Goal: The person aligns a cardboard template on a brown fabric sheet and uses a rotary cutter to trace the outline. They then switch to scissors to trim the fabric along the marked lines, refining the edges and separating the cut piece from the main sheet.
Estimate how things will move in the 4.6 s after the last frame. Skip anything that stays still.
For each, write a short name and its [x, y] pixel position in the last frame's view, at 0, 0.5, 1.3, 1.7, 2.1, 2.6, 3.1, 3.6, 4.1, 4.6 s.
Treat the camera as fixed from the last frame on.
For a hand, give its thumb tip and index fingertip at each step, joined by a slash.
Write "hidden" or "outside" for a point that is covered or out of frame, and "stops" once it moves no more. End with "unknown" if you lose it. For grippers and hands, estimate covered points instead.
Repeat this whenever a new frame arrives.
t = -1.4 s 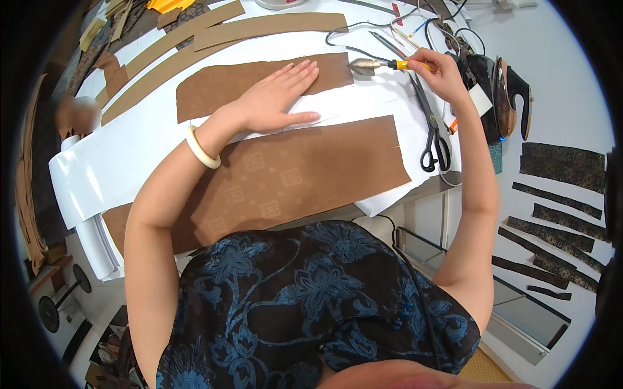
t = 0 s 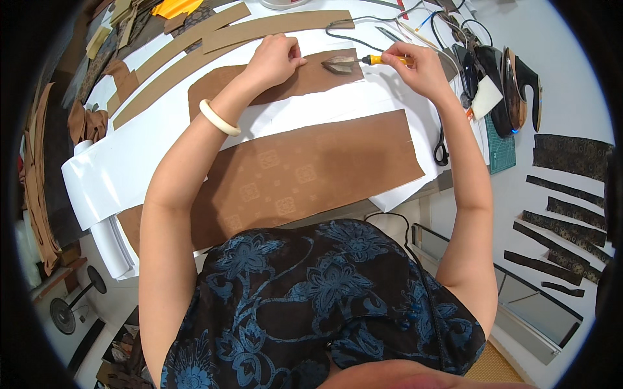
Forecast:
mini iron with yellow handle: [367, 60] [370, 59] [374, 54] [363, 31] [352, 40] [348, 42] stops
small brown fabric piece: [277, 86] [277, 86] [283, 88] [294, 90] [300, 82] [298, 84] [292, 78] [280, 82] stops
left hand: [304, 60]/[291, 57] [308, 62]/[297, 62] [317, 69]/[302, 64] [322, 77]/[302, 66] [323, 68]/[299, 67] [299, 70]/[279, 66] [258, 73]/[231, 66] [220, 88]/[204, 89] [217, 90]/[200, 83] [223, 88]/[243, 68]
right hand: [383, 57]/[387, 58] [385, 58]/[389, 57] [389, 54]/[391, 54] [343, 64]/[370, 45] [343, 65]/[366, 55] stops

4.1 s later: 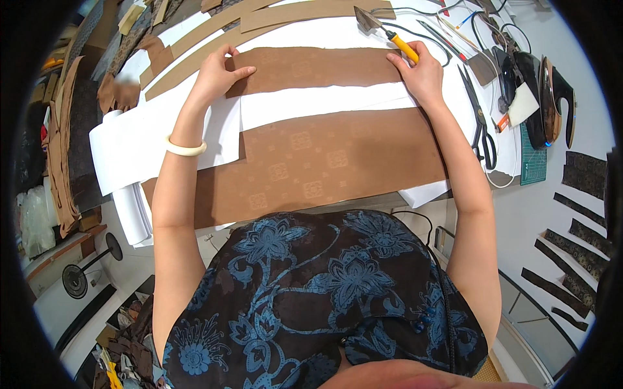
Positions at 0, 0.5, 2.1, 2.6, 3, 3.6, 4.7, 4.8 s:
mini iron with yellow handle: [390, 35] [391, 36] [401, 63] [402, 65] [401, 53] [381, 59] [371, 70] [373, 73]
left hand: [254, 69]/[237, 61] [260, 67]/[281, 48] [326, 113]/[324, 73] [326, 114]/[325, 73] [326, 115]/[326, 74] [324, 111]/[314, 65] unknown
right hand: [386, 55]/[404, 50] [387, 55]/[405, 50] [410, 62]/[422, 60] [412, 64]/[421, 60] [410, 54]/[422, 53] [396, 57]/[403, 57] [387, 70]/[392, 66] [389, 72]/[394, 68]

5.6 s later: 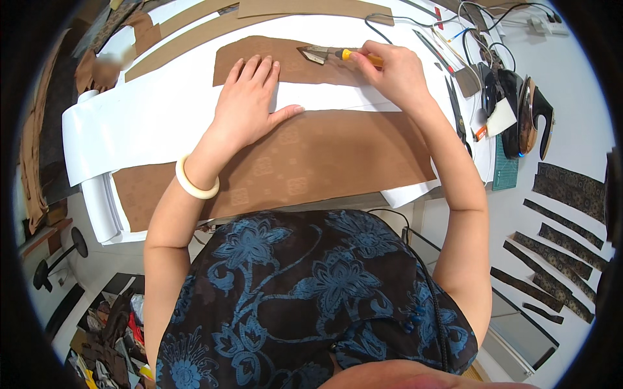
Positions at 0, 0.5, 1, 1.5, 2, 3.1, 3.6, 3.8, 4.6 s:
mini iron with yellow handle: [341, 54] [328, 64] [311, 63] [303, 49] [282, 46] [260, 60] [251, 57] [254, 50] [255, 44]
left hand: [299, 107]/[275, 62] [281, 109]/[254, 65] [261, 112]/[231, 75] [262, 111]/[246, 78] [259, 108]/[234, 77] [226, 112]/[215, 97] stops
right hand: [353, 56]/[363, 57] [343, 65]/[351, 63] [326, 62]/[335, 59] [316, 50]/[327, 48] [292, 48]/[307, 46] [272, 57]/[279, 49] [262, 56]/[272, 48] [265, 48]/[276, 42] [265, 43]/[275, 37]

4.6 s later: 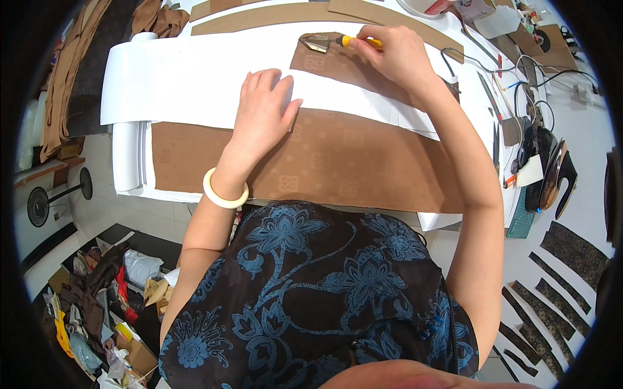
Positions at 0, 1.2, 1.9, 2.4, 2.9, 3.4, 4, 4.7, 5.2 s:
mini iron with yellow handle: [342, 41] [368, 69] [378, 72] [354, 47] [392, 63] [436, 90] [453, 101] [460, 104] [470, 116]
right hand: [353, 43]/[362, 41] [383, 73]/[389, 69] [391, 77]/[400, 75] [363, 50]/[373, 51] [400, 69]/[411, 76] [445, 98]/[450, 100] [460, 110]/[464, 113] [468, 112]/[472, 113] [480, 124]/[484, 120]

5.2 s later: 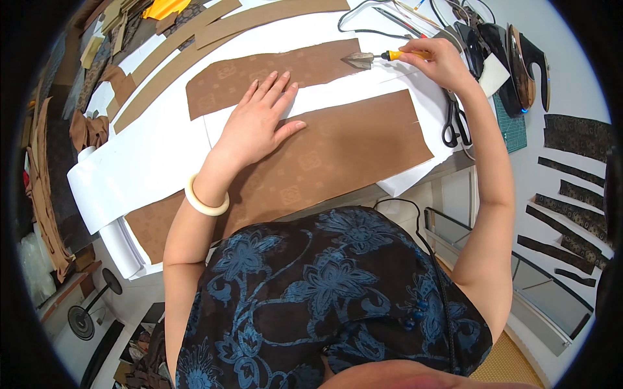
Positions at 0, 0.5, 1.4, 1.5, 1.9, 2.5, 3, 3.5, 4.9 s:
mini iron with yellow handle: [386, 55] [375, 54] outside outside hidden hidden hidden hidden hidden
black tailor scissors: [454, 111] [454, 111] [454, 111] [454, 111] [454, 111] [441, 108] [220, 149] [180, 132] [176, 126]
left hand: [302, 124]/[294, 85] [300, 124]/[293, 84] [231, 142]/[215, 113] [227, 143]/[211, 116] [196, 166]/[183, 148] [200, 187]/[196, 171] [198, 167]/[196, 161] [198, 170]/[194, 160] [203, 171]/[199, 162]
right hand: [401, 57]/[404, 51] [388, 50]/[389, 43] outside outside outside [466, 122]/[472, 116] [349, 132]/[348, 118] [317, 99]/[320, 98] [294, 89]/[297, 93]

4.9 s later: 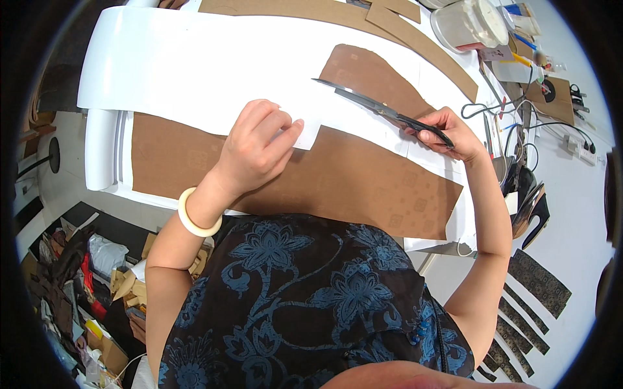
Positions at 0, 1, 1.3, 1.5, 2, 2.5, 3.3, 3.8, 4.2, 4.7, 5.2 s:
small brown fabric piece: [391, 89] [391, 89] [391, 89] [391, 89] [391, 89] [391, 89] [391, 89] [391, 89] [391, 89] [391, 89] [379, 72]
black tailor scissors: [389, 113] [345, 163] [317, 142] [308, 134] [304, 122] [299, 121] [295, 119] [297, 117] [300, 101] [390, 134] [488, 201]
long white backing sheet: [206, 70] [192, 67] [190, 61] [188, 57] [187, 55] [189, 56] [189, 54] [190, 54] [189, 54] [191, 55] [178, 53]
left hand: [289, 136]/[298, 126] [272, 92]/[272, 80] [283, 91]/[277, 82] [276, 87]/[273, 87] [272, 98]/[287, 85] [285, 103]/[292, 85] [289, 105]/[294, 87] [288, 106]/[295, 89] [287, 108]/[293, 89] [290, 111]/[288, 80] [432, 92]/[434, 77]
right hand: [417, 136]/[407, 134] [358, 197]/[342, 196] [316, 175]/[303, 184] [305, 159]/[294, 174] [301, 147]/[288, 165] [298, 136]/[287, 161] [295, 134]/[285, 158] [297, 132]/[287, 153] [302, 117]/[291, 135] [360, 162]/[365, 148] [449, 192]/[452, 185]

